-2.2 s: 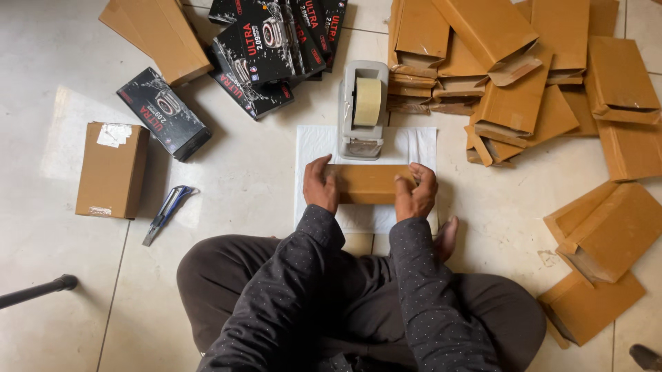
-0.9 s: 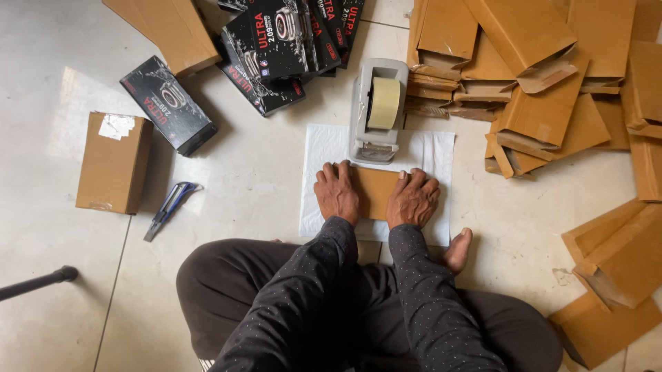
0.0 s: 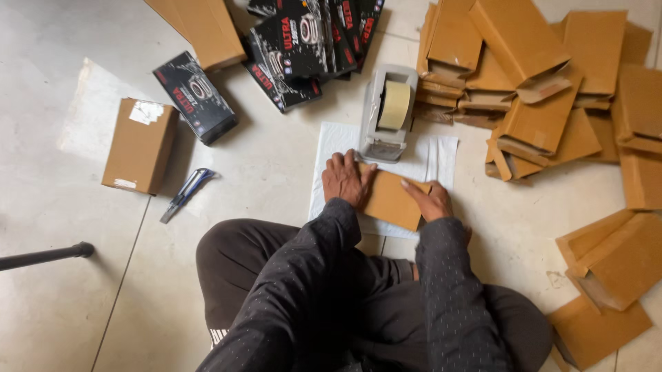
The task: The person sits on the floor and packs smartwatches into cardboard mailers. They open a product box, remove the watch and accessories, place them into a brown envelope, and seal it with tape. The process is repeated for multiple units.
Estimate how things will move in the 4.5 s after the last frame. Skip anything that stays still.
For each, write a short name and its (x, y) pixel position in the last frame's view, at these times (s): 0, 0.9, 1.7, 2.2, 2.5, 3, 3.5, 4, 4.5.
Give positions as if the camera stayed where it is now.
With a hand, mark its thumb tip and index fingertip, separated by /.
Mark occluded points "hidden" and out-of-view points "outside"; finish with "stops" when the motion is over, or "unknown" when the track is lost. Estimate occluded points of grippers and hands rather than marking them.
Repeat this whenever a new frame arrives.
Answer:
packed brown cardboard mailer: (391, 197) (284, 173) (248, 1) stops
black ULTRA smartwatch box lid: (302, 43) (302, 43) (302, 43) (302, 43) (302, 43) (302, 43) (319, 34) (341, 68) (420, 177)
left hand: (375, 168)/(350, 156) (287, 205)/(281, 190) (288, 101)/(279, 94) (352, 199)/(354, 198) (363, 208)/(364, 206) (351, 178)/(351, 176) (336, 64)/(301, 40) (348, 112)/(318, 92) (403, 227)/(379, 172)
right hand: (404, 184)/(420, 190) (356, 232)/(357, 233) (342, 246)/(349, 254) (343, 246)/(350, 252) (345, 248)/(351, 248) (346, 245)/(352, 248) (353, 235)/(360, 227) (372, 203)/(364, 201) (412, 181)/(398, 175)

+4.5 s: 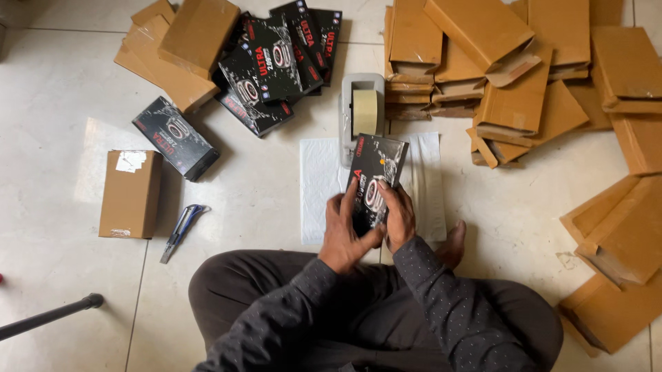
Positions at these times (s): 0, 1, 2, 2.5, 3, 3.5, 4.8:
black ULTRA smartwatch box lid: (374, 181) (338, 173) (345, 170) (338, 170) (324, 162) (328, 174) (263, 155)
white smartwatch box tray: hidden (353, 177) (366, 186) (368, 185) (364, 184) (355, 171) (390, 163)
silver smartwatch body: hidden hidden hidden (361, 224) (365, 219) hidden (380, 221)
left hand: (380, 230)/(350, 180) (341, 170)/(339, 172) (360, 184)/(343, 168) (351, 182)/(334, 168) (343, 176)/(323, 171) (343, 175)/(328, 183) (357, 191)/(356, 184)
right hand: (384, 183)/(372, 179) (357, 192)/(366, 166) (370, 198)/(378, 151) (383, 193)/(378, 153) (371, 188)/(363, 183) (374, 187)/(374, 171) (417, 165)/(422, 150)

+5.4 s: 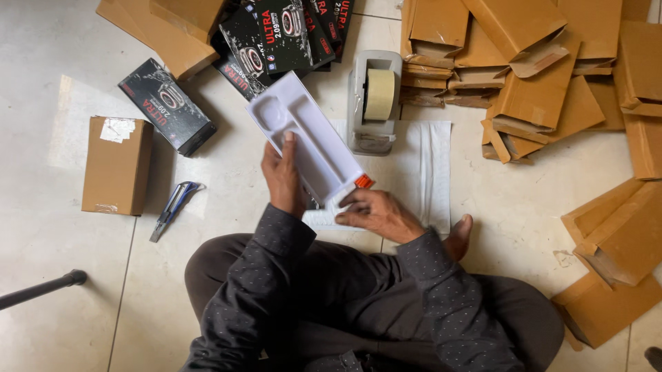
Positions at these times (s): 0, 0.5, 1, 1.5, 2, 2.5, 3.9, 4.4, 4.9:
white smartwatch box tray: (305, 139) (320, 146) (349, 171) (345, 168) (346, 167) stops
silver smartwatch body: (381, 201) (381, 197) (397, 155) (393, 156) (394, 157) (402, 160) (423, 172) (427, 173) (391, 182)
left hand: (288, 134)/(292, 130) (302, 135)/(311, 142) (337, 155)/(344, 157) (333, 153)/(340, 156) (334, 152)/(341, 158) stops
right hand: (341, 218)/(345, 205) (373, 203)/(389, 187) (405, 154)/(397, 148) (425, 147)/(395, 148) (407, 159)/(400, 145) (416, 153)/(391, 146) (436, 145)/(410, 169) (444, 148)/(396, 158) (398, 152)/(382, 168)

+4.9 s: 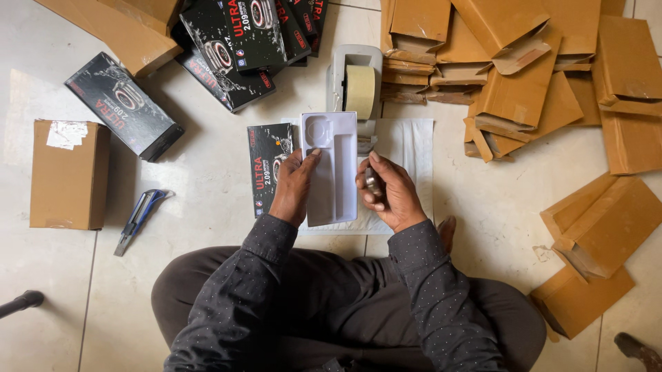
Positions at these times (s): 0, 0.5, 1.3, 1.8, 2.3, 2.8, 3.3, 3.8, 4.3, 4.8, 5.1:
white smartwatch box tray: (330, 168) (330, 170) (332, 167) (334, 168) (352, 195) (351, 185) (355, 186) (359, 189) (363, 190) (372, 205) (374, 202)
silver smartwatch body: (372, 182) (381, 170) (389, 173) (384, 170) (374, 166) (409, 178) (382, 186) (369, 167) (362, 171) (368, 167) (358, 166)
left hand: (317, 151)/(323, 158) (317, 152)/(322, 158) (317, 150)/(325, 155) (322, 150)/(324, 161) (340, 181)/(345, 178) (337, 173)/(341, 174) (342, 172)/(346, 177) (344, 173)/(349, 175) (348, 174)/(354, 177) (364, 195)/(365, 189) (359, 191)/(368, 187)
right hand: (380, 151)/(363, 168) (416, 143)/(385, 164) (411, 154)/(392, 160) (398, 165)/(386, 153) (404, 153)/(377, 146) (438, 147)/(389, 152) (405, 152)/(379, 171) (366, 172)/(378, 149) (363, 174)/(375, 145) (364, 174)/(379, 157) (370, 171)/(373, 156)

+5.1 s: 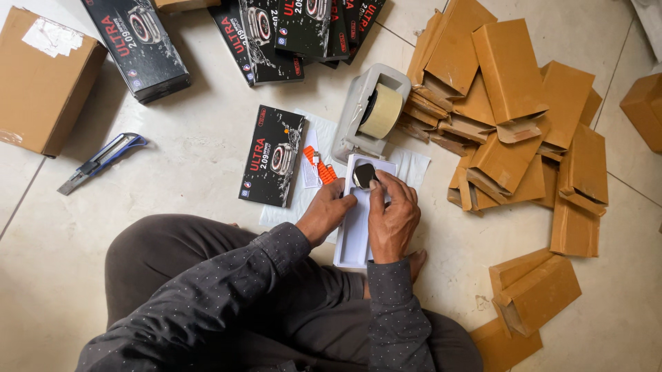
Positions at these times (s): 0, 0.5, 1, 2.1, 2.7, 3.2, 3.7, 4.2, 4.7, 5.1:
white smartwatch box tray: (362, 212) (363, 210) (357, 222) (347, 184) (247, 108) (261, 113) (273, 122) (276, 114) (347, 176) (341, 172)
silver smartwatch body: (364, 176) (368, 180) (380, 184) (349, 142) (202, 71) (223, 78) (242, 84) (240, 79) (329, 138) (322, 134)
white charging cable: hidden hidden hidden hidden (318, 196) (315, 201) (312, 208) (361, 174) (353, 186) (337, 184)
left hand: (353, 198)/(359, 197) (354, 197)/(352, 191) (354, 206)/(355, 198) (344, 145)/(338, 153) (215, 85)/(204, 78) (234, 93)/(227, 87) (242, 107)/(243, 92) (254, 118)/(244, 91) (328, 168)/(325, 148) (321, 156)/(319, 140)
right hand: (374, 183)/(381, 170) (362, 188)/(379, 172) (385, 181)/(393, 168) (400, 175)/(396, 162) (329, 197)/(336, 188) (313, 209)/(321, 199) (316, 202)/(309, 189) (357, 183)/(368, 170) (351, 194)/(358, 185) (344, 193)/(352, 192)

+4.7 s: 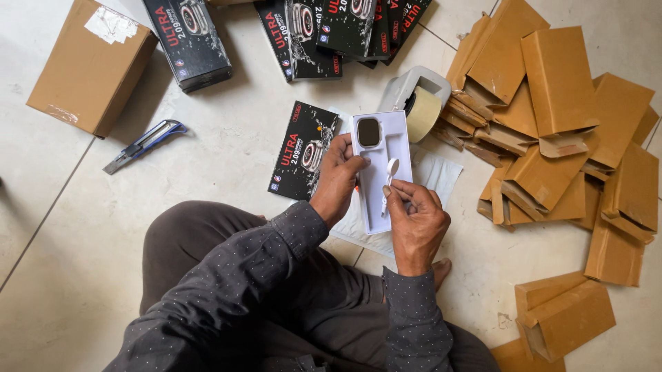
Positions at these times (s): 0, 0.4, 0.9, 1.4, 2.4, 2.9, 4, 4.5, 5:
white smartwatch box tray: (383, 172) (376, 167) (281, 84) (302, 103) (324, 117) (332, 127) (377, 175) (365, 164) (341, 137)
silver smartwatch body: (368, 132) (361, 127) (241, 51) (268, 67) (297, 79) (312, 89) (367, 135) (357, 123) (324, 99)
white charging cable: (390, 181) (372, 179) (294, 109) (309, 126) (326, 140) (334, 148) (367, 193) (357, 180) (340, 158)
long orange watch strap: (355, 176) (353, 176) (350, 176) (372, 198) (385, 205) (384, 204) (395, 184) (380, 172) (361, 144)
left hand: (364, 162)/(363, 142) (359, 149)/(357, 134) (250, 77)/(243, 65) (271, 90)/(268, 77) (296, 101)/(297, 90) (308, 111)/(310, 98) (359, 152)/(364, 143) (346, 138)/(351, 131) (319, 121)/(321, 111)
right hand: (388, 189)/(396, 181) (381, 188)/(389, 187) (352, 195)/(363, 180) (385, 209)/(391, 200) (367, 215)/(377, 216) (372, 213)/(386, 221) (399, 199)/(401, 198) (424, 193)/(424, 210) (404, 211)/(408, 189)

